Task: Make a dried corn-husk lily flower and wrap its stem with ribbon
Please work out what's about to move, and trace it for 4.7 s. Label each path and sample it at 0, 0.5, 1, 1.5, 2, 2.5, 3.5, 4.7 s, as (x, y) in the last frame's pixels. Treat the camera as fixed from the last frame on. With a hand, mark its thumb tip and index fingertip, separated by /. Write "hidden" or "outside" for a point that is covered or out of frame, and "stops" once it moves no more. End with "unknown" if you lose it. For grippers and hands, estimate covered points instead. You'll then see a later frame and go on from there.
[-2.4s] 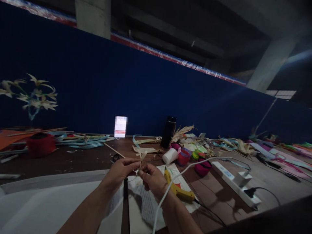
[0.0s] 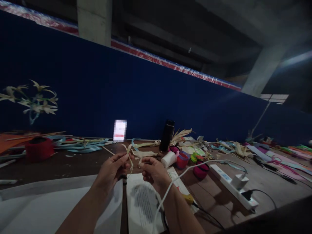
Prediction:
corn-husk flower on a thin stick: (126, 156) (132, 161) (134, 164) stops
small corn-husk petal: (140, 162) (142, 166) (140, 165) (143, 165) (147, 162) (146, 163) (145, 162) hidden
left hand: (129, 156)/(130, 155) (135, 162)/(135, 164) (139, 164)/(137, 166) stops
right hand: (140, 164)/(142, 162) (147, 166)/(144, 163) (148, 165)/(143, 161) (143, 165)/(143, 167) (148, 163)/(147, 164) (148, 163)/(147, 164) (146, 164)/(146, 165) (144, 164)/(144, 164)

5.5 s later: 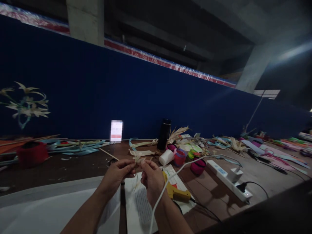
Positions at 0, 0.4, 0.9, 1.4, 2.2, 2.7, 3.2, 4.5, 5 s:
corn-husk flower on a thin stick: (134, 162) (133, 162) (134, 162) (130, 160) (124, 156) (129, 157) stops
yellow hot glue gun: (174, 191) (174, 191) (174, 191) (174, 191) (174, 191) (171, 175) (148, 174) stops
left hand: (136, 164)/(136, 164) (136, 164)/(136, 163) (135, 164)/(135, 163) (134, 162)/(133, 160) (128, 157)/(125, 156) (131, 159)/(131, 160) (133, 160)/(132, 162) stops
right hand: (143, 160)/(143, 163) (143, 160)/(142, 162) (144, 159)/(143, 162) (160, 173)/(158, 172) (185, 199)/(177, 181) (180, 189)/(173, 177) (155, 190)/(149, 179) (155, 191)/(149, 183) (154, 191)/(148, 183)

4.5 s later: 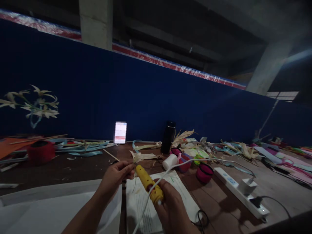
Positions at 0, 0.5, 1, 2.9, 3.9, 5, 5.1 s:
yellow hot glue gun: (151, 186) (150, 186) (151, 186) (151, 186) (151, 187) (175, 200) (175, 200)
right hand: (157, 200)/(151, 190) (156, 200)/(150, 191) (158, 198)/(152, 190) (158, 198)/(153, 191) (159, 201)/(153, 190) (188, 209)/(178, 184) unknown

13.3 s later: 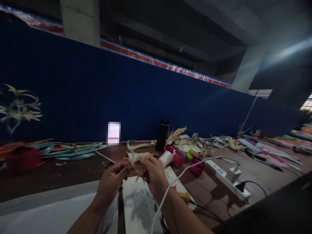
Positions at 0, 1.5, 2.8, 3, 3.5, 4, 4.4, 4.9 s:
right hand: (142, 160)/(143, 161) (142, 161)/(144, 162) (136, 166)/(136, 166) (135, 165)/(137, 165) (136, 165)/(139, 167) (140, 162)/(143, 163) stops

